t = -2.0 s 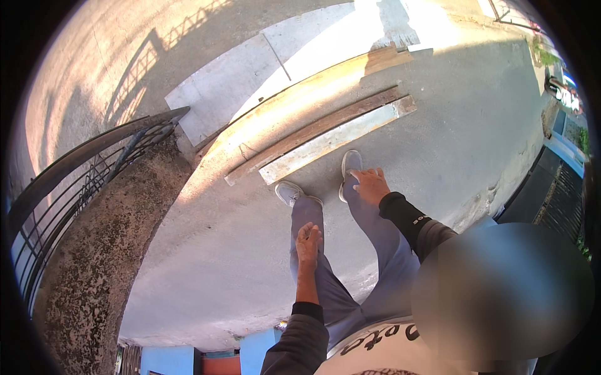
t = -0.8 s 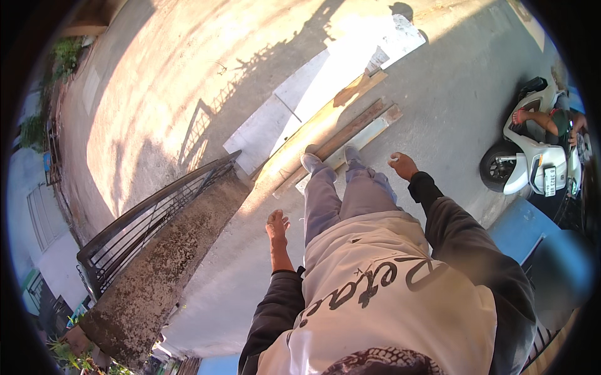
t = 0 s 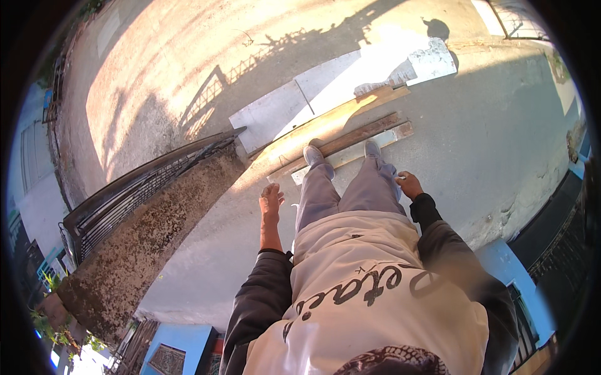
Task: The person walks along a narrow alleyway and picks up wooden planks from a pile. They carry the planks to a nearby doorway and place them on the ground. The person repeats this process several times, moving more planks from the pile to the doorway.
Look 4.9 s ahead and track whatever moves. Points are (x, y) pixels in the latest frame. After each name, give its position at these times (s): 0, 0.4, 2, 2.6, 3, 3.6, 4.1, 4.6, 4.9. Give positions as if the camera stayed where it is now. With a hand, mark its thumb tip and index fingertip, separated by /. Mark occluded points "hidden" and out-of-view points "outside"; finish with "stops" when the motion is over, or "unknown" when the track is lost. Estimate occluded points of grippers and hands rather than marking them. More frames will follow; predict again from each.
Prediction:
light orange wooden plank: (331, 128) (331, 128) (319, 121) (327, 141) stops
left hand: (277, 186)/(277, 185) (337, 208)/(332, 207) (340, 172)/(339, 172) (339, 175)/(338, 175) stops
right hand: (395, 179)/(398, 176) (401, 153)/(402, 146) (335, 115)/(323, 111) (339, 135)/(331, 131) (339, 144)/(332, 137) (341, 148)/(333, 141) (347, 160)/(344, 149) (350, 149)/(347, 140) (350, 148)/(345, 137)

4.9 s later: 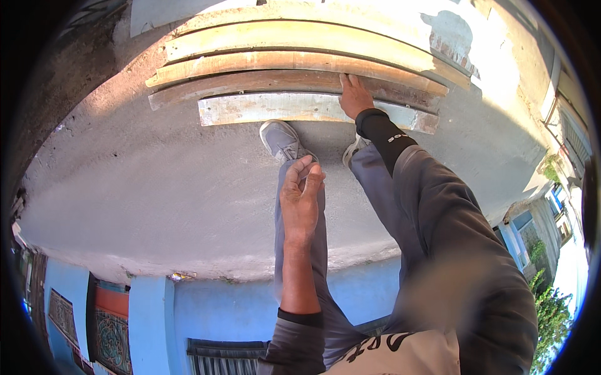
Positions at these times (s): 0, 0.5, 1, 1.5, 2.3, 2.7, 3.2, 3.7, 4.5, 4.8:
dark brown wooden plank: (300, 81) (300, 81) (300, 81) (300, 81) (297, 79) (295, 79) (299, 83) (324, 173) (410, 234) (450, 222)
light orange wooden plank: (304, 61) (304, 61) (297, 60) (302, 60) (321, 50) stops
left hand: (319, 165)/(312, 160) (324, 165)/(316, 158) (316, 165)/(310, 158) (307, 163)/(305, 157) (308, 162)/(306, 155) (309, 164)/(306, 157) (302, 168)/(300, 161) (287, 236)/(282, 221) (254, 320)/(251, 305) (264, 337)/(255, 316)
right hand: (343, 97)/(346, 74) (347, 96)/(345, 74) (298, 79)/(292, 63) (316, 65)/(310, 48) (315, 81)/(311, 64) (308, 89)/(307, 68) (311, 94)/(308, 77) (349, 197)/(342, 178) (432, 289)/(448, 263) (462, 275)/(482, 252)

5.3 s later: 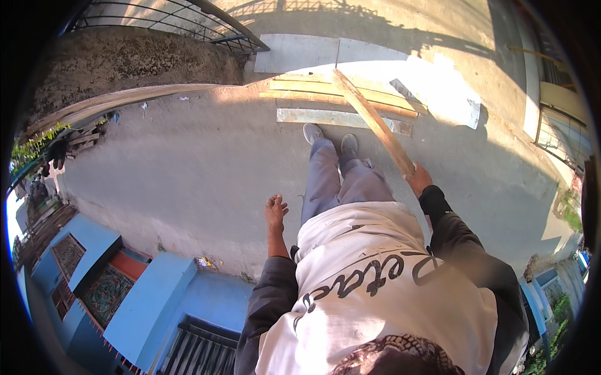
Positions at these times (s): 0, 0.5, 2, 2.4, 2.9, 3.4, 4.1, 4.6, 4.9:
dark brown wooden plank: (401, 157) (396, 148) (389, 128) (380, 132) (350, 134) (312, 131) (241, 136) (198, 141) (174, 157)
left hand: (280, 198)/(278, 198) (267, 187)/(267, 187) (252, 186)/(252, 187) (250, 198)/(250, 200) (211, 176)/(215, 177) (200, 156)/(205, 156) (138, 176)/(144, 168) (136, 170)/(137, 173) (133, 178)/(132, 186)
right hand: (406, 178)/(414, 164) (396, 161)/(408, 147) (395, 151)/(405, 133) (380, 146)/(390, 130) (352, 149)/(361, 135) (315, 143)/(321, 123) (260, 140)/(252, 123) (303, 133)/(306, 117) (353, 150)/(361, 141)

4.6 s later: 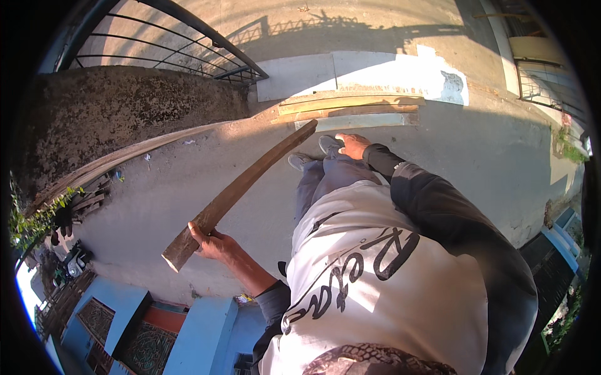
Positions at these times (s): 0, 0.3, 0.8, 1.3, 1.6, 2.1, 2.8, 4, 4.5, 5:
dark brown wooden plank: (246, 179) (219, 202) (216, 212) (212, 205) (210, 215) (187, 225) (160, 263) (148, 284) (142, 279) (123, 277)
left hand: (191, 223)/(189, 226) (185, 232)/(181, 240) (193, 224)/(186, 238) (191, 216)/(183, 235) (189, 216)/(181, 229) (171, 235)/(169, 237) (156, 304)/(167, 305) (146, 293)/(152, 302) (142, 288)/(148, 296) (122, 282)/(127, 289)
right hand: (343, 151)/(340, 135) (385, 157)/(388, 147) (348, 127)/(349, 119) (371, 128)/(372, 120) (364, 123)/(364, 119) (306, 136)/(309, 130) (237, 134)/(238, 127) (145, 184)/(147, 177) (103, 222)/(104, 217) (103, 219)/(105, 214)

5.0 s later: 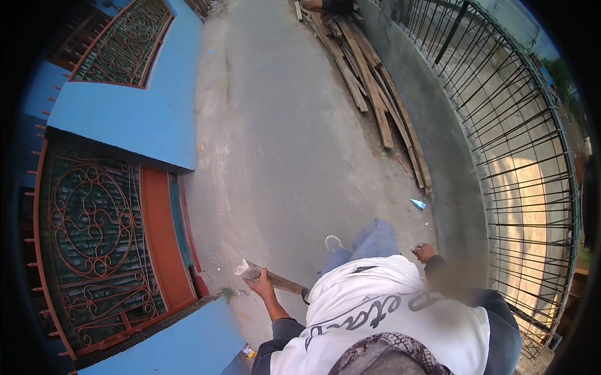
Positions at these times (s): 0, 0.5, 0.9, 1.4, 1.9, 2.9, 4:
dark brown wooden plank: (285, 285) (254, 178) (238, 112) (214, 38) (220, 19) outside outside
left hand: (264, 270)/(244, 271) (236, 164)/(217, 168) (222, 103)/(206, 109) (201, 38)/(193, 43) (210, 19)/(202, 23) outside outside
right hand: (410, 252)/(413, 251) (375, 150)/(379, 150) (348, 70)/(352, 72) (321, 53)/(328, 57) (282, 8)/(285, 10) outside outside

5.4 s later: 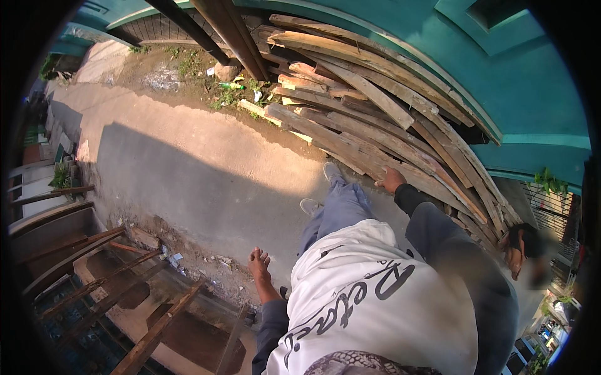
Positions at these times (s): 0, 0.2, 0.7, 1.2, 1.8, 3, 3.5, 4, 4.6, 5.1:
dark brown wooden plank: (371, 166) (370, 154) (373, 135) (406, 50) (395, 38) (312, 34) stops
pale grey-tan wooden plank: (371, 91) (371, 91) (371, 91) (371, 91) (371, 91) (361, 85) (359, 81) stops
left hand: (257, 247)/(257, 248) (281, 261)/(280, 264) (273, 243)/(273, 245) (267, 228)/(267, 230) (276, 231)/(275, 235) (281, 231)/(281, 235) (275, 228)/(278, 231) (276, 218)/(289, 217) (258, 229)/(270, 227) (260, 230)/(268, 233)
right hand: (377, 185)/(385, 167) (373, 176)/(381, 159) (375, 155)/(381, 140) (406, 72)/(410, 56) (402, 57)/(405, 44) (388, 114)/(396, 100) (336, 173)/(340, 166) (313, 189)/(319, 185) (297, 193)/(302, 188) (297, 183)/(304, 180)

